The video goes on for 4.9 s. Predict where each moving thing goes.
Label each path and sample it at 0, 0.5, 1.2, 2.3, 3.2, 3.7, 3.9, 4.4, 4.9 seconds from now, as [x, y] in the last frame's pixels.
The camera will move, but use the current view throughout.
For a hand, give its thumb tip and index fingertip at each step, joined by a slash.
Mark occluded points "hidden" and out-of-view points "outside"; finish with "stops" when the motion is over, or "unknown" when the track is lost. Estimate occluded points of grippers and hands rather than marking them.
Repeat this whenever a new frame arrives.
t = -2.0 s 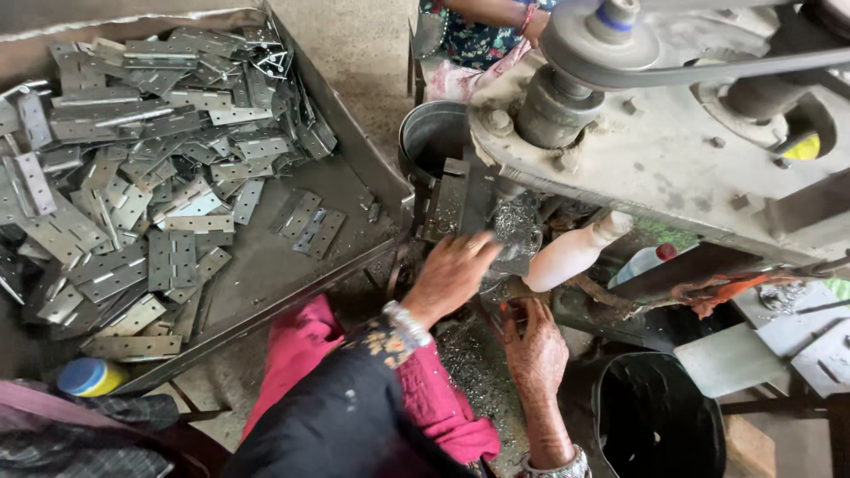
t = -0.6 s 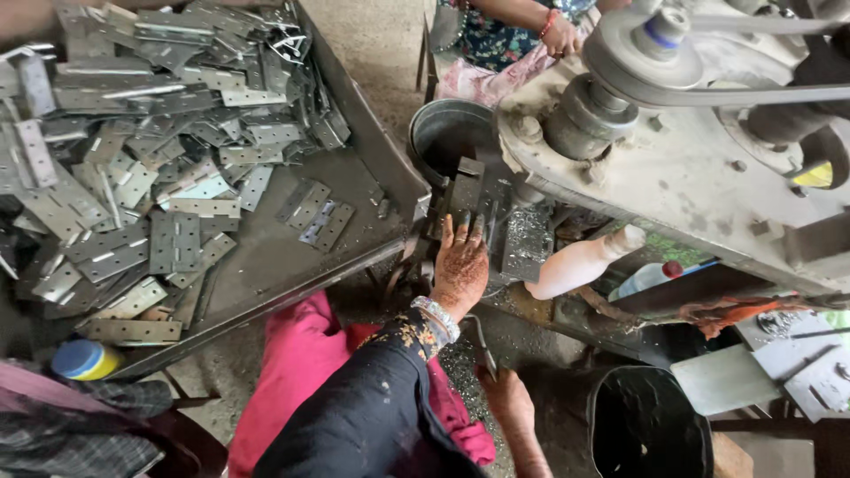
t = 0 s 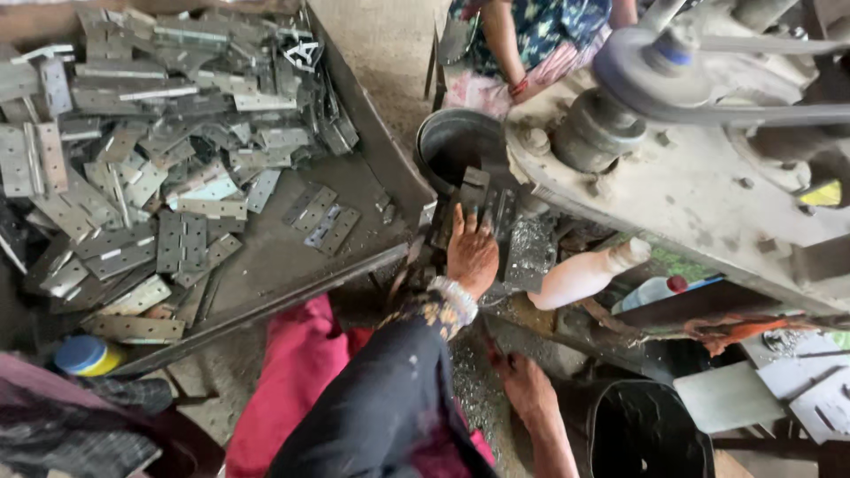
metal machine lever: [489, 343] [504, 351] [508, 332] [503, 326] [496, 348] [497, 347] [492, 356] [489, 355] [507, 331]
folded steel hinge: [333, 230] [333, 230] [337, 215] [494, 246] [497, 213] [498, 214] [496, 202] [499, 198] [503, 219]
left hand: [490, 243]/[484, 230] [401, 250]/[402, 241] [339, 229]/[328, 211] [496, 278]/[485, 263] [490, 248]/[487, 234] [491, 242]/[487, 229] [496, 226]/[492, 210] [493, 229]/[489, 216] [503, 268]/[512, 254]
right hand: [493, 367]/[501, 372] [522, 346]/[540, 337] [526, 318]/[533, 316] [503, 324]/[518, 315] [490, 359]/[500, 367] [495, 363]/[506, 370] [489, 361]/[498, 373] [480, 371]/[497, 378] [524, 327]/[535, 315]

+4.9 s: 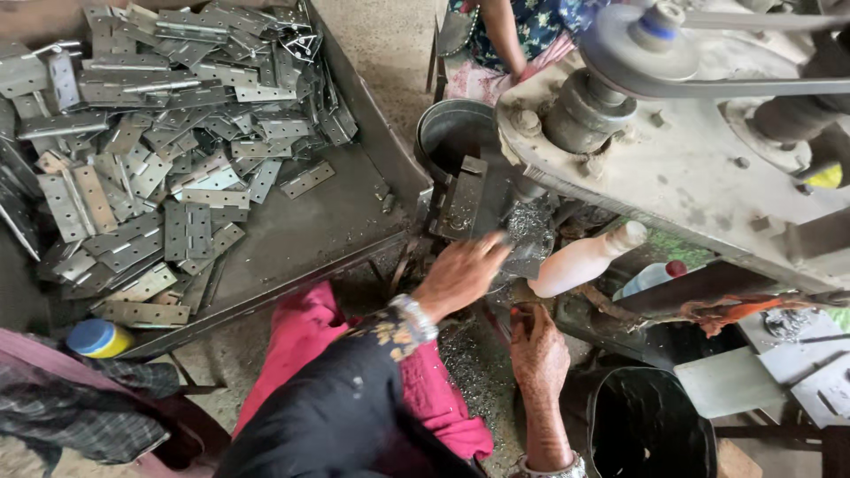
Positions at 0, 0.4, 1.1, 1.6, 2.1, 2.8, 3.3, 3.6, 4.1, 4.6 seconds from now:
metal machine lever: [498, 323] [495, 323] [491, 348] [487, 334] [485, 348] [497, 320] [498, 328] [501, 321] [504, 318] [493, 333]
folded steel hinge: [493, 212] [482, 237] [488, 230] [491, 218] [490, 206] [494, 197] stops
folded steel hinge: [307, 179] [307, 179] [307, 179] [307, 179] [307, 179] [323, 182] [336, 233] [325, 213] [449, 170] [477, 246]
left hand: [494, 261]/[502, 247] [483, 267]/[476, 248] [486, 256]/[479, 241] [482, 244]/[477, 232] [488, 238]/[481, 226] [322, 196]/[315, 177] [342, 237]/[325, 211] [334, 223]/[309, 214] [430, 190]/[450, 166] [490, 283]/[481, 252]
right hand: [515, 319]/[525, 308] [508, 317]/[520, 315] [489, 360]/[497, 365] [489, 361]/[497, 367] [492, 362]/[502, 368] [518, 309]/[531, 309] [517, 322]/[527, 313] [519, 324]/[533, 316] [522, 329]/[532, 316] [490, 345]/[509, 327]

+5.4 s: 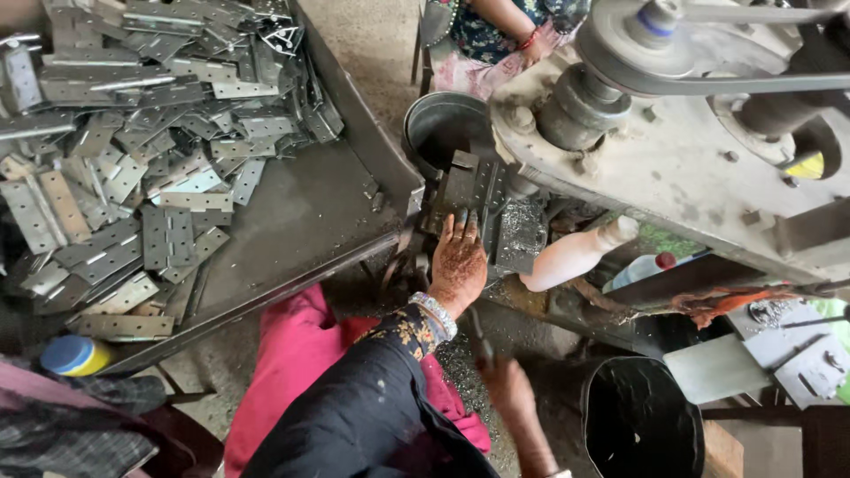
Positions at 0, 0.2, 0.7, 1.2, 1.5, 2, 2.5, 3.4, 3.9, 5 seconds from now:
metal machine lever: [482, 344] [480, 345] [487, 342] [480, 342] [481, 333] [489, 328] [504, 324] [481, 342] [486, 330] [505, 332]
folded steel hinge: [481, 219] [478, 214] [484, 217] [484, 202] [485, 199] [488, 222] [486, 201] [482, 226] [486, 207] [490, 201]
left hand: [481, 252]/[471, 228] [480, 254]/[472, 228] [477, 253]/[475, 226] [480, 239]/[475, 217] [480, 236]/[475, 220] [475, 257]/[475, 231] [499, 262]/[498, 254] [483, 245]/[476, 230] [480, 240]/[476, 220] [210, 236]/[164, 221]
right hand: [479, 361]/[493, 365] [477, 363]/[488, 371] [484, 355]/[495, 364] [489, 356]/[488, 365] [484, 350]/[500, 358] [503, 331]/[519, 316] [524, 298]/[534, 298] [485, 346]/[497, 354] [493, 353]/[503, 359] [536, 317]/[539, 314]

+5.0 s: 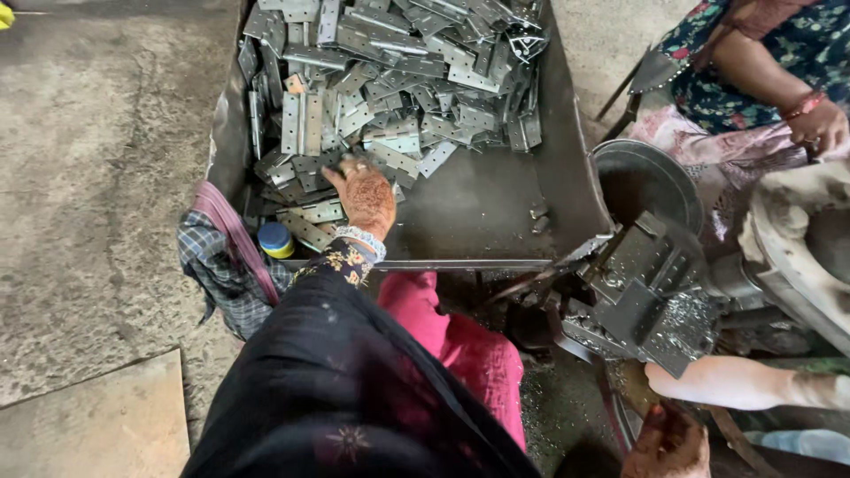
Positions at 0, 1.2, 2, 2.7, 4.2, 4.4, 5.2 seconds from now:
metal machine lever: [614, 405] [629, 408] [621, 396] [606, 397] [599, 396] [582, 408] [574, 408]
folded steel hinge: hidden hidden hidden [440, 192] [642, 300] [650, 294] [652, 285]
left hand: [395, 186]/[370, 160] [363, 164]/[322, 158] [450, 234]/[421, 219] [447, 201]/[430, 182] [621, 319]/[626, 296] [631, 322]/[623, 301] [633, 310]/[635, 288]
right hand: [660, 410]/[664, 409] [662, 393]/[661, 397] [655, 394]/[656, 404] [635, 409]/[653, 407] [596, 402]/[617, 404] [576, 412]/[590, 424] [570, 414]/[574, 430]

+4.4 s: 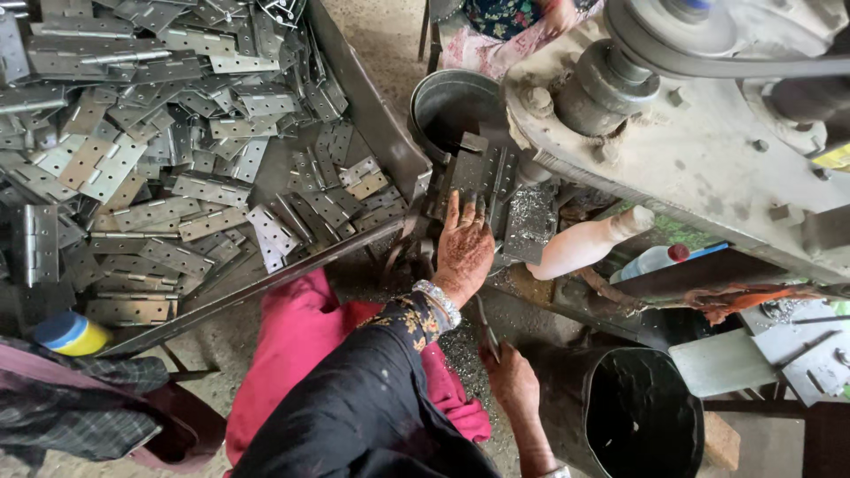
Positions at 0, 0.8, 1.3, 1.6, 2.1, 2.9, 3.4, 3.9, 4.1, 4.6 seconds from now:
folded steel hinge: [493, 215] [492, 206] [493, 203] [501, 186] [485, 194] [494, 217] [488, 212] [490, 204] [488, 192] [498, 203]
left hand: [488, 247]/[477, 231] [485, 235]/[481, 215] [486, 227]/[482, 209] [491, 214]/[485, 198] [496, 254]/[511, 236] [490, 247]/[479, 237] [486, 245]/[479, 224] [483, 234]/[479, 216] [480, 226]/[474, 214] [479, 242]/[479, 224]
right hand: [483, 342]/[499, 343] [481, 344]/[491, 354] [482, 353]/[493, 361] [472, 355]/[486, 365] [484, 339]/[501, 331] [484, 345]/[501, 348] [483, 346]/[492, 354] [478, 345]/[489, 354] [483, 339]/[494, 349] [492, 342]/[512, 343]

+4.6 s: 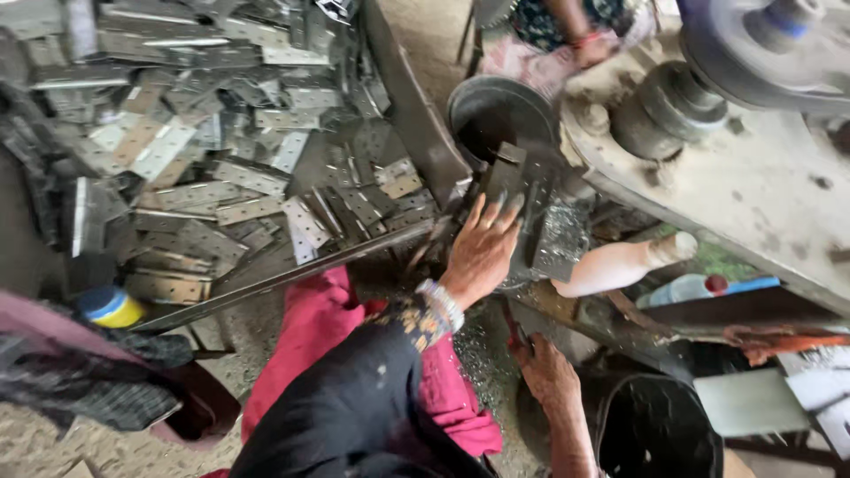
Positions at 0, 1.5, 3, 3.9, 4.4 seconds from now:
metal machine lever: [514, 332] [524, 327] [514, 324] [506, 327] [501, 346]
folded steel hinge: [533, 206] [538, 187] hidden hidden hidden
folded steel hinge: [398, 178] [399, 172] [530, 219] [533, 197] [530, 190]
left hand: [510, 245]/[511, 226] [404, 174]/[409, 162] [516, 244]/[510, 223] [521, 236]/[513, 218] [518, 228]/[515, 206]
right hand: [512, 346]/[532, 349] [540, 324]/[551, 322] [513, 335]/[529, 329] [506, 342]/[518, 350] [497, 350]/[510, 360]

